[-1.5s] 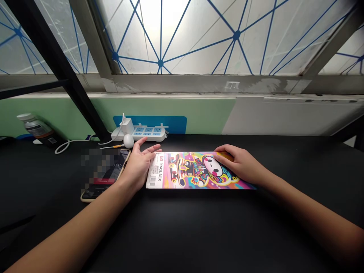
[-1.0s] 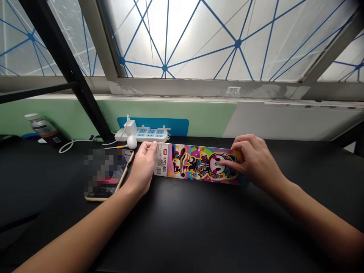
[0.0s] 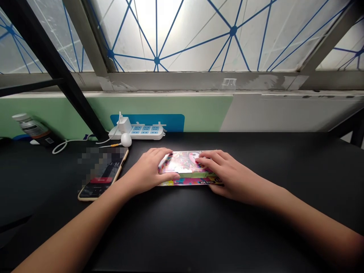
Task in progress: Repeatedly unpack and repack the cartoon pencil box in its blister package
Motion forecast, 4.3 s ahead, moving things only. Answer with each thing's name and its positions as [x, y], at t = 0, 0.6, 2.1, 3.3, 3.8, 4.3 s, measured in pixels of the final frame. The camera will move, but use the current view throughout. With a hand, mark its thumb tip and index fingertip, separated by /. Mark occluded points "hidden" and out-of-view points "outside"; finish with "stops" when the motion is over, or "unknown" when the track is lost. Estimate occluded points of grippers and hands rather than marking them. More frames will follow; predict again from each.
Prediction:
colorful cartoon backing card: [188, 181] [189, 176] [188, 160] [213, 160] [221, 169] [235, 158]
clear plastic blister tray: [187, 166] [189, 161] [188, 170] [179, 157] stops
green cartoon pencil box: [187, 164] [189, 160] hidden hidden [176, 157] [176, 157]
left hand: [178, 176]/[175, 154] [177, 175]/[178, 143] [179, 176]/[180, 159] unknown
right hand: [212, 181]/[195, 165] [206, 173]/[202, 145] [201, 175]/[194, 164] [193, 190]/[187, 154] [217, 194]/[202, 168] [223, 173]/[220, 161]

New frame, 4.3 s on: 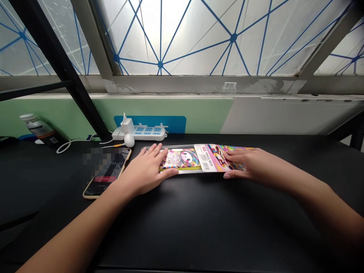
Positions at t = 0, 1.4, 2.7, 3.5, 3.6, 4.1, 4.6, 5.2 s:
colorful cartoon backing card: [236, 159] [229, 204] [189, 182] stops
clear plastic blister tray: [185, 159] [185, 159] [187, 150] [186, 154] stops
green cartoon pencil box: [182, 159] [182, 159] [182, 152] [180, 151] [181, 152] [179, 153] [188, 164] [195, 199]
left hand: [178, 169]/[169, 149] [165, 151]/[166, 144] [171, 159]/[170, 155] [174, 170]/[170, 153] [173, 163]/[170, 151] [165, 154]/[161, 136] [159, 163]/[164, 150] [156, 212]/[159, 179]
right hand: [224, 174]/[221, 161] [172, 230]/[162, 207] [178, 161]/[177, 164] [195, 155]/[194, 145] [195, 155]/[194, 146] [196, 159]/[199, 144] [222, 168]/[214, 154] [226, 214]/[219, 185]

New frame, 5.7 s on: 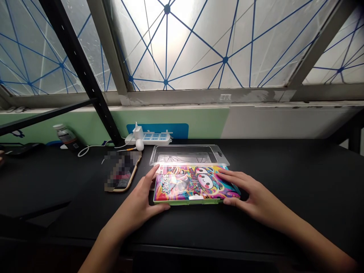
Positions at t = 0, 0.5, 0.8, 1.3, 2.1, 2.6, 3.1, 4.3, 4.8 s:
green cartoon pencil box: [195, 185] [199, 196] [199, 194] [200, 185] [189, 186] [190, 188] [192, 192] [194, 157] [190, 149]
left hand: [164, 202]/[158, 164] [167, 209]/[157, 163] [168, 205]/[158, 166] [166, 192]/[168, 178] [170, 202]/[159, 165] [169, 198]/[160, 164] [154, 189]/[161, 174] [170, 162]/[161, 142] [170, 157]/[167, 147]
right hand: [225, 198]/[217, 173] [229, 170]/[231, 184] [239, 182]/[232, 170] [226, 187]/[227, 173] [192, 176]/[194, 174] [190, 169]/[188, 169] [215, 251]/[208, 228] [225, 171]/[223, 155] [212, 159]/[209, 151]

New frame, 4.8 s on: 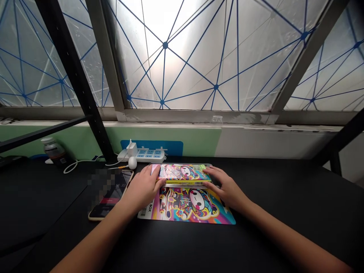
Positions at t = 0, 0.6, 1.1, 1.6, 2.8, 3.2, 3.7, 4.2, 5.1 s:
colorful cartoon backing card: [185, 205] [190, 205] [188, 209] [187, 209] [226, 192] [231, 201] [238, 198] [245, 201] [241, 202]
clear plastic blister tray: [182, 177] [182, 177] [182, 177] [182, 177] [182, 177] [182, 177] [182, 177] [182, 177] [187, 195]
green cartoon pencil box: [183, 174] [170, 184] [170, 184] [170, 184] [170, 184] [170, 184] [170, 184] [170, 184] [182, 193]
left hand: [163, 178]/[160, 166] [178, 192]/[176, 172] [179, 189]/[170, 171] [174, 186]/[168, 171] [172, 185]/[171, 175] [172, 185]/[171, 175] [173, 188]/[172, 177] [173, 192]/[174, 178] [158, 164]/[163, 161]
right hand: [205, 183]/[202, 172] [198, 240]/[184, 210] [197, 215]/[189, 198] [200, 214]/[194, 189] [222, 177]/[225, 180] [215, 180]/[219, 189] [219, 178]/[222, 183] [218, 180]/[223, 184] [219, 187]/[221, 187]

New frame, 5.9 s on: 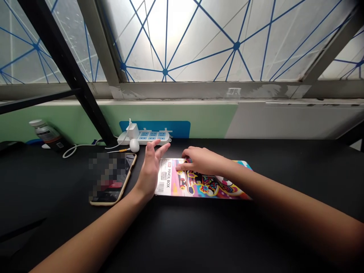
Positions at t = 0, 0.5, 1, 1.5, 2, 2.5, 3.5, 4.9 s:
colorful cartoon backing card: [205, 179] [211, 178] [207, 177] [197, 169] [202, 192] [205, 192] [199, 166] [215, 172]
clear plastic blister tray: [199, 196] [199, 185] [199, 174] [199, 161] [200, 176] [207, 174] [203, 176] hidden
green cartoon pencil box: hidden hidden hidden [198, 160] [198, 173] [204, 174] [202, 176] hidden
left hand: [148, 140]/[162, 140] [166, 162]/[159, 144] [166, 153]/[164, 148] [155, 136]/[163, 153] [185, 186]/[183, 163] [187, 189]/[192, 160] [181, 179]/[185, 168] [193, 191]/[184, 160]
right hand: [176, 168]/[182, 161] [225, 162]/[223, 162] [222, 163]/[230, 163] [233, 167]/[240, 169] [220, 191]/[211, 180] [222, 170]/[220, 153] [222, 180]/[215, 170] [237, 198]/[220, 170]

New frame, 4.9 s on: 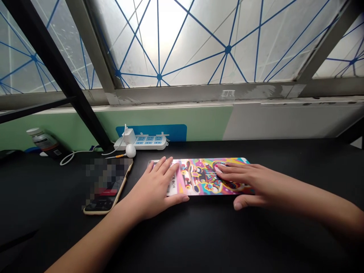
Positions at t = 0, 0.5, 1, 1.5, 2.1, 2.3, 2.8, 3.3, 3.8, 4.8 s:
colorful cartoon backing card: [210, 177] [221, 177] [224, 173] [233, 174] [231, 173] [235, 175] [243, 171] [271, 149] [220, 242] [188, 213]
clear plastic blister tray: hidden [176, 174] [176, 174] [176, 174] [176, 174] [176, 174] [176, 174] [176, 174] [186, 168] [185, 170]
green cartoon pencil box: hidden hidden hidden [176, 175] [176, 175] [176, 175] [176, 175] [176, 175] [182, 169] [182, 171]
left hand: [188, 198]/[180, 164] [189, 200]/[180, 166] [188, 198]/[178, 163] [187, 198]/[178, 165] [186, 194]/[181, 167] [186, 194]/[181, 169] [173, 176]/[168, 169] [171, 172]/[170, 165] [174, 174]/[174, 161] [176, 176]/[177, 164]
right hand: [233, 204]/[215, 174] [209, 211]/[195, 176] [209, 205]/[198, 173] [230, 196]/[216, 173] [204, 199]/[192, 172] [212, 198]/[198, 173] [232, 183]/[211, 169] [258, 157]/[233, 148] [173, 271]/[159, 242] [200, 180]/[199, 162]

